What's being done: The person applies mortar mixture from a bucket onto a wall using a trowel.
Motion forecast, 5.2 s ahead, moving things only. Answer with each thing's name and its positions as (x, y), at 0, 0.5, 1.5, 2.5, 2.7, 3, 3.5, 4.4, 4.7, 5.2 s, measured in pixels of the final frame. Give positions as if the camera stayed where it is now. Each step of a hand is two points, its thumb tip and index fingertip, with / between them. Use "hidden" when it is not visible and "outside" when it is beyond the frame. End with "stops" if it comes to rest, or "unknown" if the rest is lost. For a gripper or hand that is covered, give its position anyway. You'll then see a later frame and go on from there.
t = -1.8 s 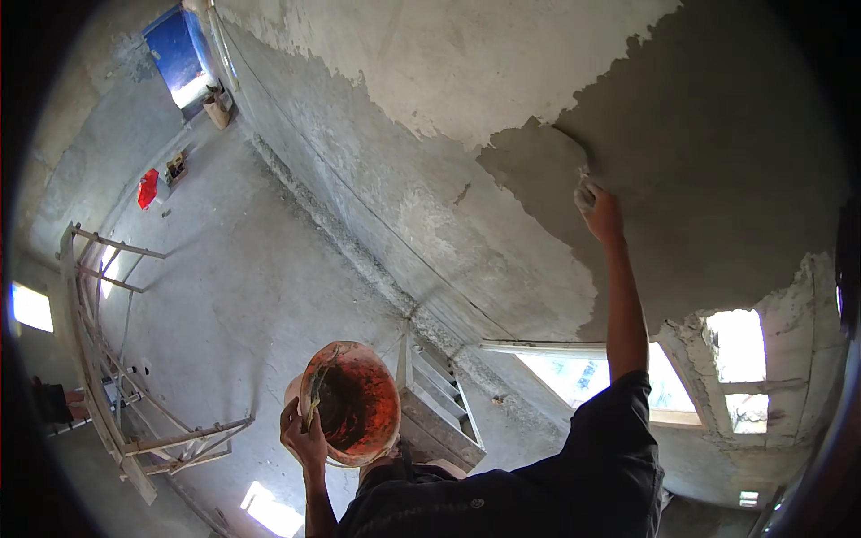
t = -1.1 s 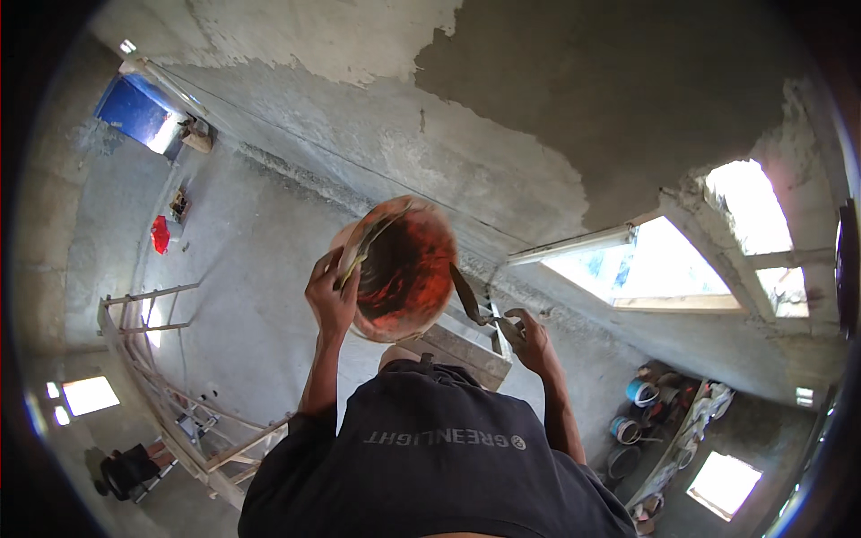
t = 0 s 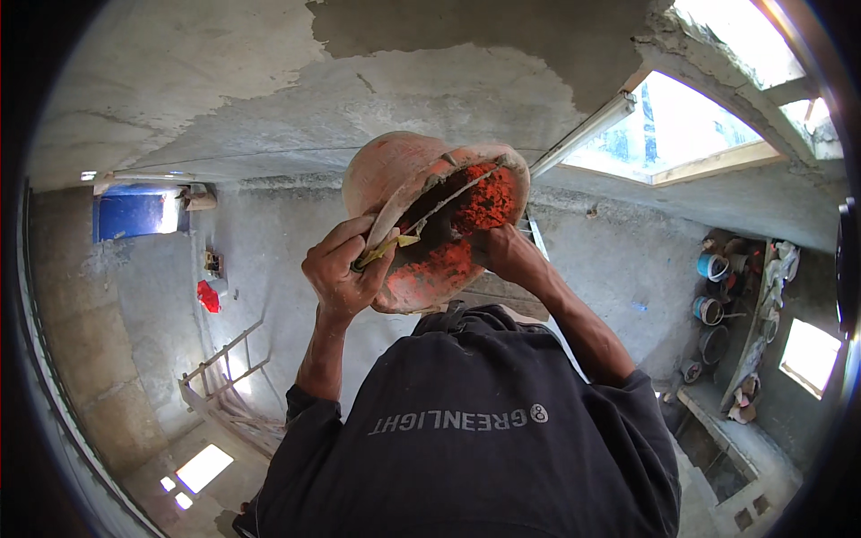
orange mortar bucket: (436, 218) (441, 217) (433, 208) (386, 291) (396, 305) (405, 318) stops
metal trowel: (455, 226) (441, 227) (417, 216) (414, 62) (392, 45) (386, 42) (381, 36) (398, 23) (413, 27) outside
left hand: (391, 241)/(377, 234) (368, 237)/(359, 224) (344, 214)/(347, 209) (361, 321)/(362, 323) (373, 340)/(377, 341) (383, 354)/(389, 357) (383, 354)/(391, 355) (385, 350)/(388, 351) stops
right hand: (477, 247)/(468, 232) (468, 255)/(459, 243) (450, 244)/(445, 229) (431, 89)/(435, 76) (413, 68)/(412, 55) (408, 61)/(409, 45) (405, 56)/(408, 41) (419, 43)/(421, 28) (439, 49)/(440, 33) (404, 18)/(409, 1)

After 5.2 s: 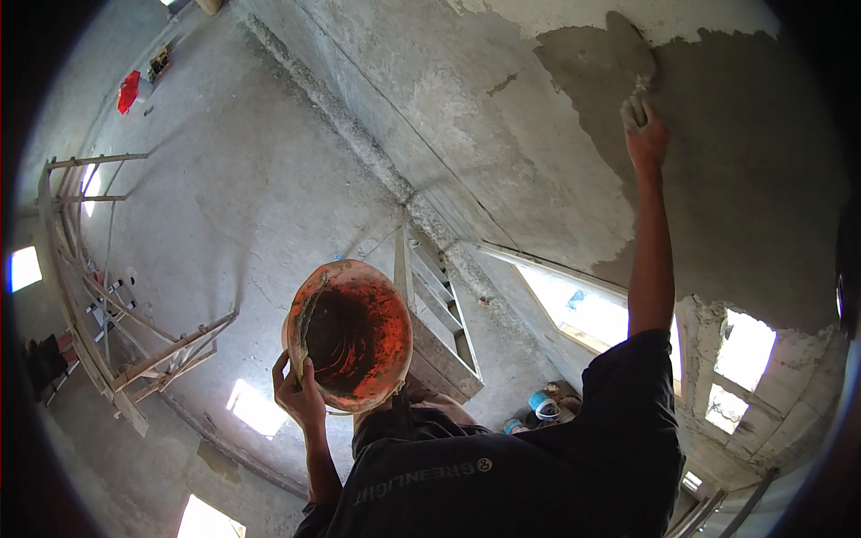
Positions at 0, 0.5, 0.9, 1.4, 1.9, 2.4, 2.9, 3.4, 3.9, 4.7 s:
orange mortar bucket: (348, 336) (353, 331) (354, 331) (350, 338) (367, 323) (474, 309) (535, 341) (548, 353) (532, 351) (488, 274)
metal trowel: (634, 65) (622, 88) (574, 87) (590, 77) (559, 235) (479, 338) (508, 323) (516, 312) (504, 311) (500, 304)
left hand: (305, 360)/(299, 355) (310, 353)/(305, 346) (314, 355)/(307, 347) (310, 360)/(313, 366) (324, 335)/(315, 326) (437, 291)/(425, 270) (522, 316)/(512, 296) (531, 339)/(524, 322) (529, 318)/(509, 302) (448, 235)/(429, 223)
right hand: (621, 107)/(636, 101) (614, 127)/(628, 121) (574, 121)/(587, 113) (588, 108)/(599, 104) (552, 287)/(569, 278) (488, 384)/(501, 365) (515, 349)/(507, 352) (517, 335)/(509, 348) (511, 339)/(505, 333) (514, 352)/(520, 326)

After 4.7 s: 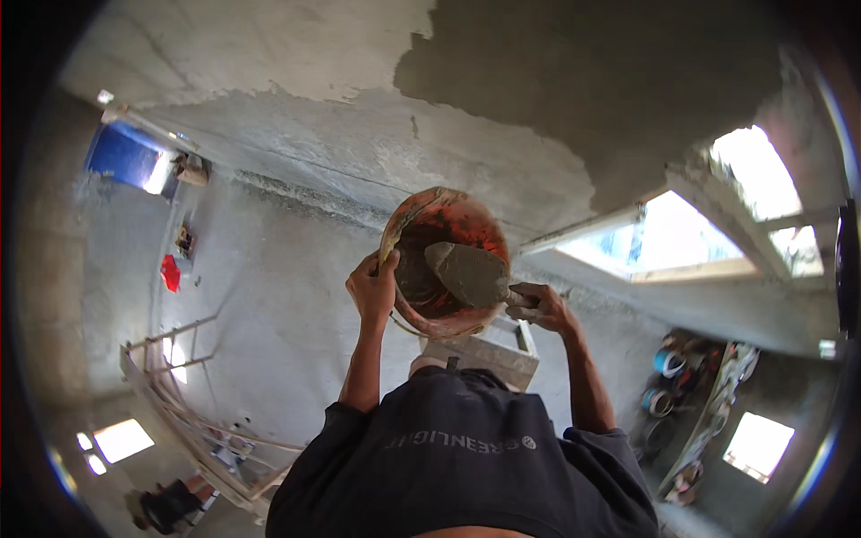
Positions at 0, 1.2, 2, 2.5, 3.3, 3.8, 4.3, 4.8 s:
orange mortar bucket: (443, 262) (401, 325) (394, 348) (401, 349) (396, 351) stops
metal trowel: (479, 280) (462, 87) (469, 68) (441, 81) (482, 50) (476, 63) (450, 79) (460, 38)
left hand: (394, 252)/(386, 252) (370, 345)/(366, 346) (365, 375)/(366, 377) stops
right hand: (511, 310)/(509, 289) (480, 117)/(486, 104) (480, 88)/(487, 95) (457, 100)/(468, 92) (496, 76)/(506, 79) (493, 90)/(502, 89) (470, 102)/(478, 92) (470, 76)/(483, 65)

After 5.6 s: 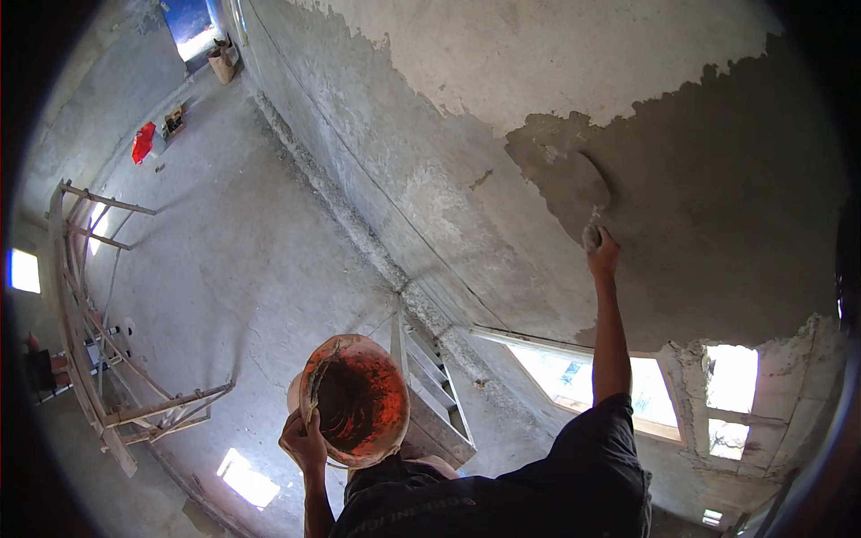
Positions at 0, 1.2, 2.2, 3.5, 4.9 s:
orange mortar bucket: (351, 399) (354, 398) (410, 365) (493, 393) (348, 411)
metal trowel: (592, 196) (553, 179) (521, 370) (473, 361) (502, 177)
left hand: (313, 414)/(310, 417) (316, 410)/(313, 412) (374, 352)/(362, 341) (468, 368)/(452, 358) (304, 429)/(297, 425)
right hand: (586, 231)/(596, 230) (554, 212)/(565, 207) (523, 407)/(533, 401) (478, 388)/(473, 388) (494, 206)/(504, 203)

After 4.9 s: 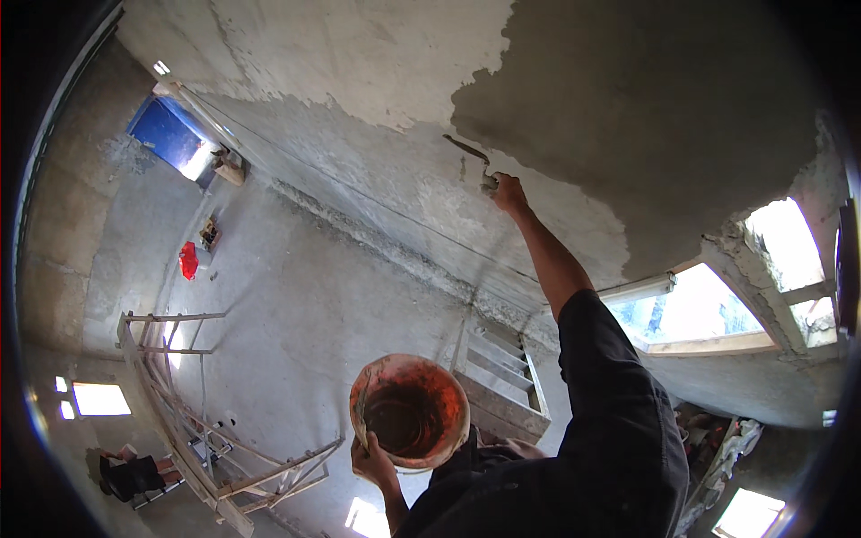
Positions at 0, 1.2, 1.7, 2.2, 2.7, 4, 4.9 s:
orange mortar bucket: (409, 412) (409, 411) (409, 407) (411, 415) (405, 412) (483, 346) (510, 354)
metal trowel: (476, 159) (474, 129) (467, 147) (506, 153) (483, 150) (502, 359) (475, 349)
left hand: (371, 435)/(368, 435) (376, 437)/(373, 438) (377, 433)/(372, 433) (380, 441)/(379, 444) (376, 437)/(375, 439) (453, 338)/(446, 322) (466, 341)/(456, 336)
right hand: (481, 187)/(490, 180) (485, 155)/(495, 145) (483, 173)/(483, 166) (513, 179)/(518, 177) (491, 175)/(498, 170) (520, 385)/(526, 381) (491, 381)/(499, 365)

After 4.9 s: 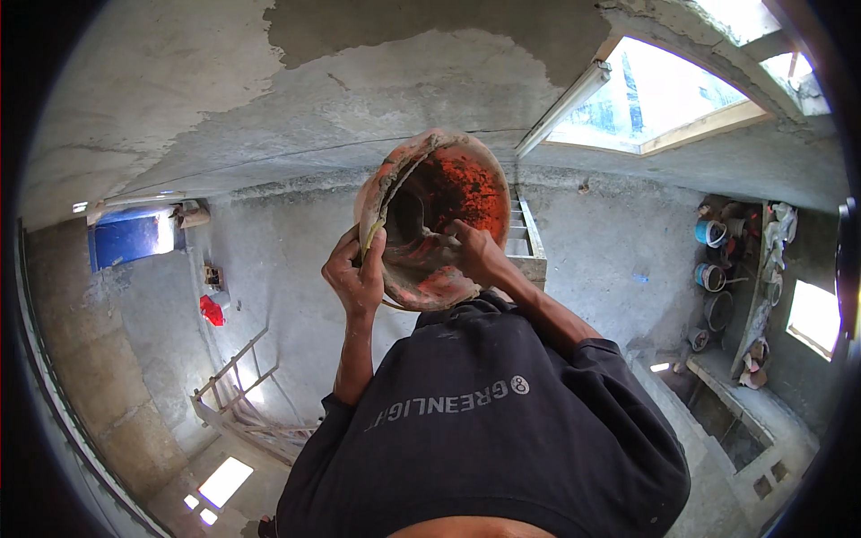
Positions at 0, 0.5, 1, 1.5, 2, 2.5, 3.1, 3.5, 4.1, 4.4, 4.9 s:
orange mortar bucket: (433, 219) (396, 215) (390, 279) (402, 315) (408, 302) stops
metal trowel: (420, 229) (457, 195) (343, 54) (340, 31) (330, 46) (327, 38) (326, 27) (333, 43) (333, 48) (312, 26) (343, 24)
left hand: (378, 231)/(373, 230) (350, 243)/(346, 245) (369, 316)/(368, 317) (387, 348)/(388, 348) (393, 337)/(392, 337) stops
right hand: (452, 250)/(452, 231) (496, 225)/(484, 214) (372, 75)/(369, 60) (369, 37)/(366, 23) (358, 57)/(356, 45) (350, 49)/(356, 37) (349, 38)/(354, 26) (357, 50)/(356, 38) (356, 57)/(355, 46) (337, 45)/(341, 31) (374, 39)/(374, 28)

